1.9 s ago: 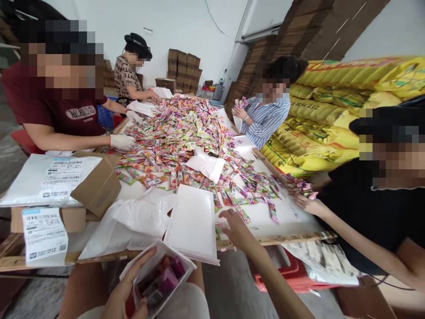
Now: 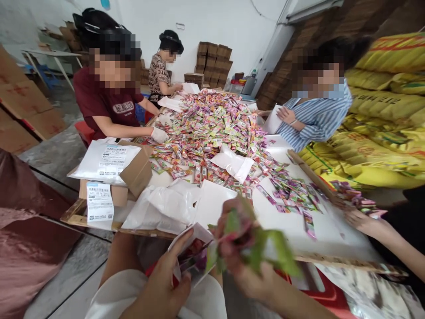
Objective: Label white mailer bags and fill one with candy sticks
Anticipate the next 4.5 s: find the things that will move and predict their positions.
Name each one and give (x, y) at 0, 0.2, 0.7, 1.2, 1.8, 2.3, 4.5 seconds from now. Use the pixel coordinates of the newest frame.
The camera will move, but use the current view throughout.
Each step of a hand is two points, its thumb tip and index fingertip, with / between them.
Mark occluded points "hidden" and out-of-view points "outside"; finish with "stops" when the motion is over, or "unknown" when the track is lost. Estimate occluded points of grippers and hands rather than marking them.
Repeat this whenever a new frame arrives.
white bubble mailer bag: (191, 257) (182, 281) (150, 296) (161, 305) (159, 286) (183, 297) (148, 308)
bunch of green and pink candy sticks: (249, 241) (180, 258) (150, 288) (155, 295) (155, 279) (180, 270) hidden
left hand: (187, 275)/(192, 233) (183, 282)/(191, 244) (153, 306)/(160, 254) (141, 309)/(151, 264) (148, 293)/(157, 256) (172, 318)/(172, 282) outside
right hand: (210, 242)/(211, 235) (186, 266)/(177, 260) (156, 297)/(155, 289) (179, 267)/(181, 264) unknown

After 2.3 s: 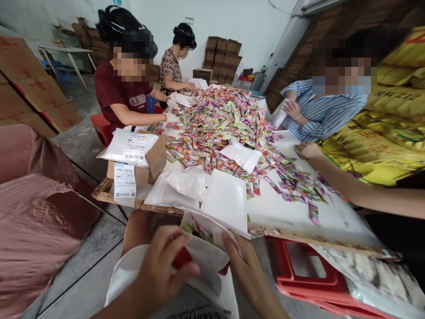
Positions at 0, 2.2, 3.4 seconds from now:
white bubble mailer bag: (205, 250) (172, 263) (172, 303)
bunch of green and pink candy sticks: (201, 231) hidden (174, 311)
left hand: (197, 264)/(197, 236) (156, 281)/(165, 286) (140, 297)/(144, 299)

